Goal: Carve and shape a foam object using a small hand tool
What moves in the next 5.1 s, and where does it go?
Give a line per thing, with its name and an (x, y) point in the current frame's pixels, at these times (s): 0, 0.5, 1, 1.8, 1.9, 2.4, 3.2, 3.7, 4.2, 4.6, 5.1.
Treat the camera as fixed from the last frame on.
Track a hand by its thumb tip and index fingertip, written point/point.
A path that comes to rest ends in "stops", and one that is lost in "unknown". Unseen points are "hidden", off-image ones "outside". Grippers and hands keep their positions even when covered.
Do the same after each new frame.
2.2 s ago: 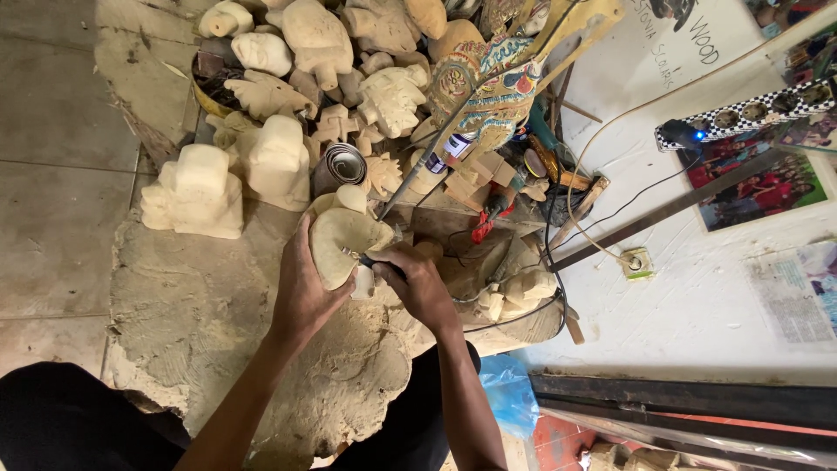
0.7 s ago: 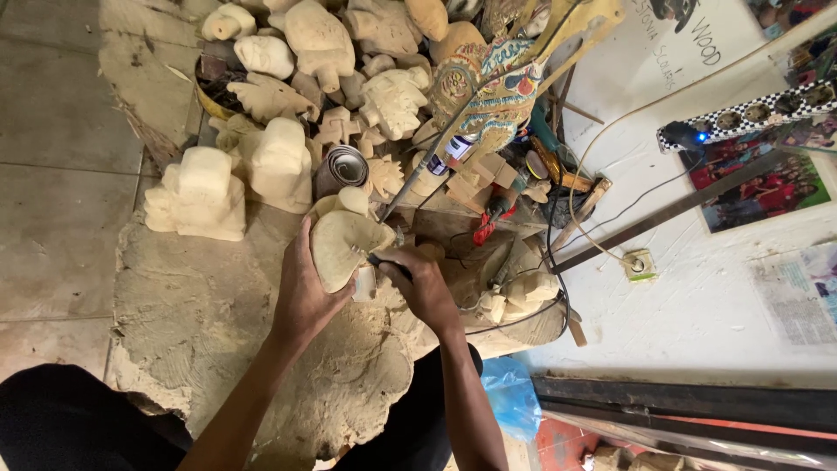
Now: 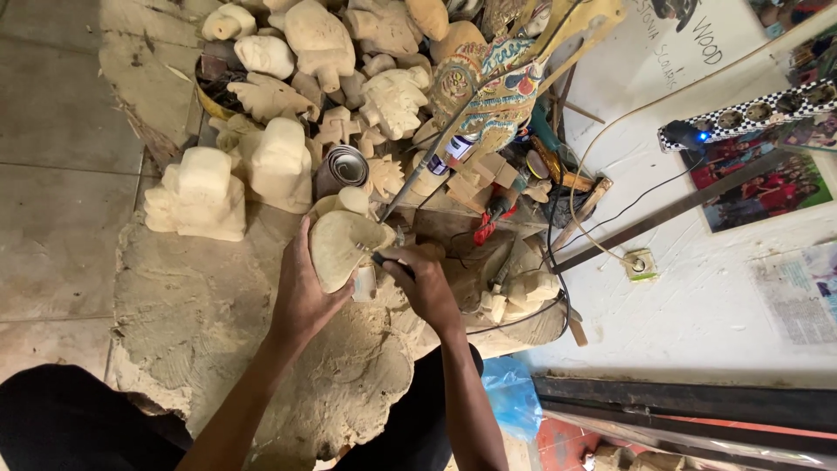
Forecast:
small dark rotary carving tool: (391, 264) (388, 268) (386, 270) (388, 273) (383, 281) (375, 282) (372, 286) (371, 276) (369, 264) (367, 256) (367, 253)
right hand: (381, 264)/(378, 253) (376, 268)/(373, 257) (378, 271)/(373, 261) (378, 275)/(375, 269) (372, 282)/(370, 278) (364, 283)/(360, 280) (363, 286)/(355, 279) (361, 279)/(357, 272) (355, 266)/(351, 260) (356, 255)/(355, 249) (359, 247)/(356, 241)

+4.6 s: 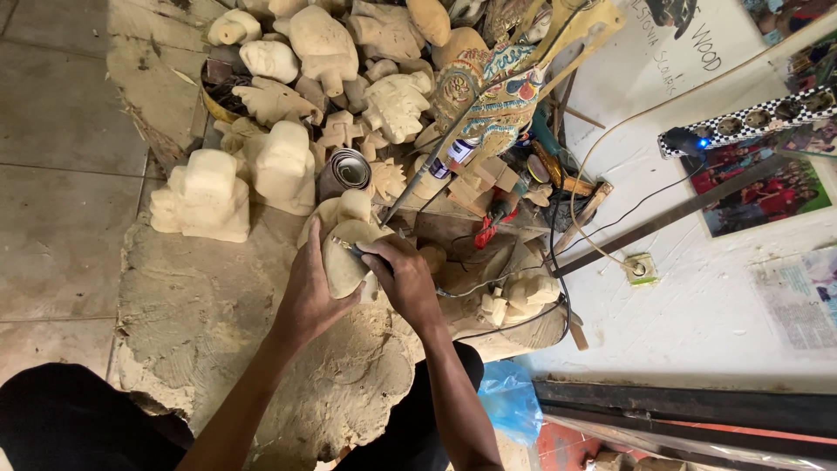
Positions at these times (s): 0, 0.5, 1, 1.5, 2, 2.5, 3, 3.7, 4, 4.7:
small dark rotary carving tool: (371, 258) (371, 254) (374, 268) (382, 258) (384, 254) (379, 273) (385, 255) (393, 252) (393, 260) (389, 273)
right hand: (360, 256)/(359, 250) (363, 248)/(360, 242) (360, 268)/(358, 262) (371, 257)/(365, 249) (371, 252)/(371, 244) (369, 272)/(364, 267) (377, 252)/(372, 244) (388, 248)/(386, 241) (386, 254)/(383, 244) (382, 270)/(375, 260)

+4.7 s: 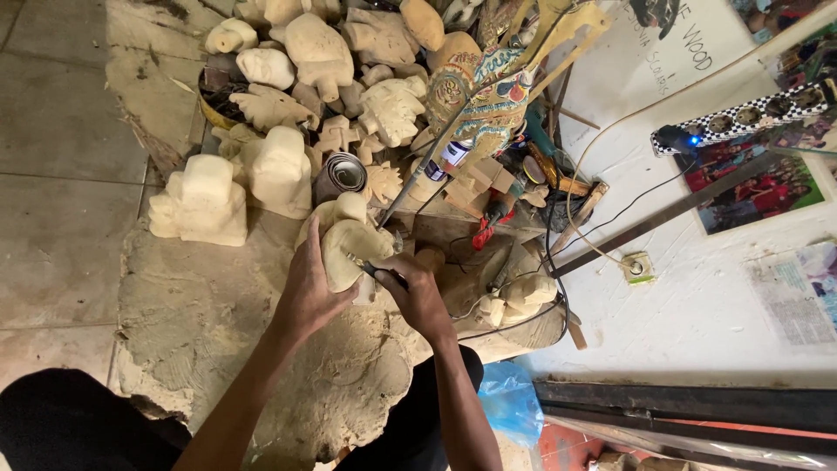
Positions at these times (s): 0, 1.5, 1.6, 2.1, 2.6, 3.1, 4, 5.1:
small dark rotary carving tool: (383, 273) (390, 257) (387, 260) (395, 267) (396, 273) (392, 276) (398, 276) (403, 271)
left hand: (360, 290)/(317, 214) (353, 285)/(322, 209) (351, 285)/(322, 210) (352, 278)/(316, 208) (351, 278)/(314, 209) (350, 278)/(314, 209) (343, 281)/(308, 211) (342, 284)/(309, 212)
right hand: (376, 271)/(369, 261) (381, 252)/(381, 247) (374, 260)/(377, 253) (382, 267)/(384, 261) (383, 269)/(385, 261) (384, 275)/(384, 269) (388, 273)/(389, 267) (399, 268)/(400, 259)

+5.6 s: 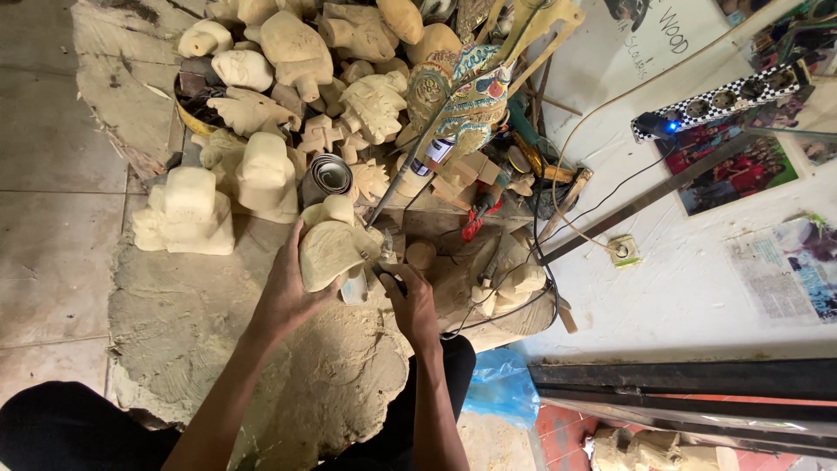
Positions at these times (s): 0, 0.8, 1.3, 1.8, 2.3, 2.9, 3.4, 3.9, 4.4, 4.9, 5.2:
small dark rotary carving tool: (390, 277) (372, 281) (373, 265) (377, 242) (360, 251) (365, 271) (372, 279) (375, 252) (365, 258) (367, 260) (368, 252)
right hand: (383, 274)/(382, 267) (358, 282)/(361, 275) (362, 263)/(364, 256) (370, 243)/(373, 238) (350, 251)/(349, 242) (356, 270)/(354, 269) (360, 281)/(360, 275) (366, 251)/(367, 244) (355, 260)/(355, 257) (357, 261)/(357, 256) (358, 252)/(358, 248)

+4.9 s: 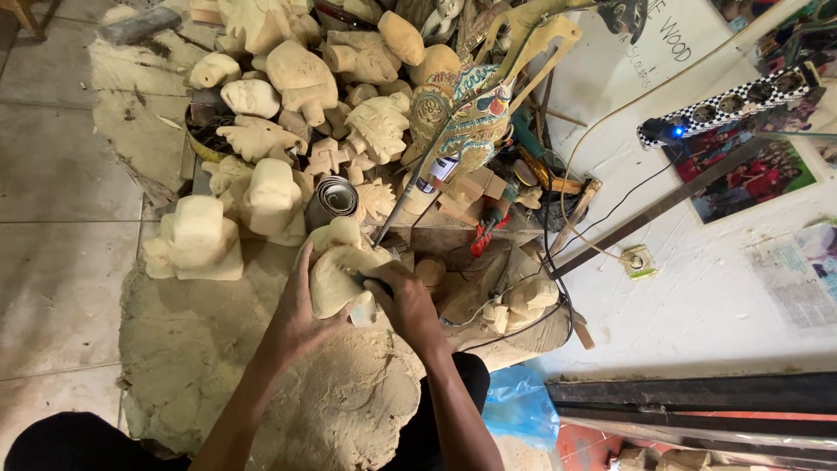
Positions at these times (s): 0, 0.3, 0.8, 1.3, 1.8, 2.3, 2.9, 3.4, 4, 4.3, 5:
right hand: (362, 284)/(362, 278) (363, 274)/(363, 270) (357, 286)/(356, 279) (352, 284)/(351, 279) (348, 288)/(346, 285) (350, 289)/(349, 286) (352, 290)/(351, 287) (350, 281)/(349, 277) (348, 276)/(349, 272) (351, 270)/(350, 267) (358, 274)/(356, 268)

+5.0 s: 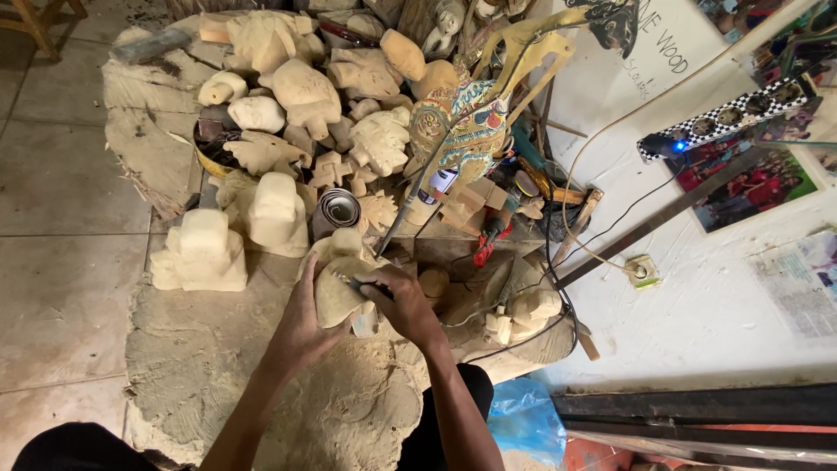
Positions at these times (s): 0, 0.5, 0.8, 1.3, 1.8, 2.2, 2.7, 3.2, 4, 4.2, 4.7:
small dark rotary carving tool: (370, 288) (374, 286) (378, 280) (383, 279) (378, 294) (376, 299) (378, 297) (377, 305) (381, 307) (380, 310) (383, 304)
right hand: (358, 286)/(356, 279) (360, 286)/(359, 279) (367, 282)/(364, 274) (376, 279)/(374, 273) (365, 296)/(364, 285) (362, 303)/(360, 294) (366, 298)/(365, 292) (364, 306)/(360, 298) (367, 310)/(370, 301) (367, 310)/(368, 300) (373, 301)/(373, 296)

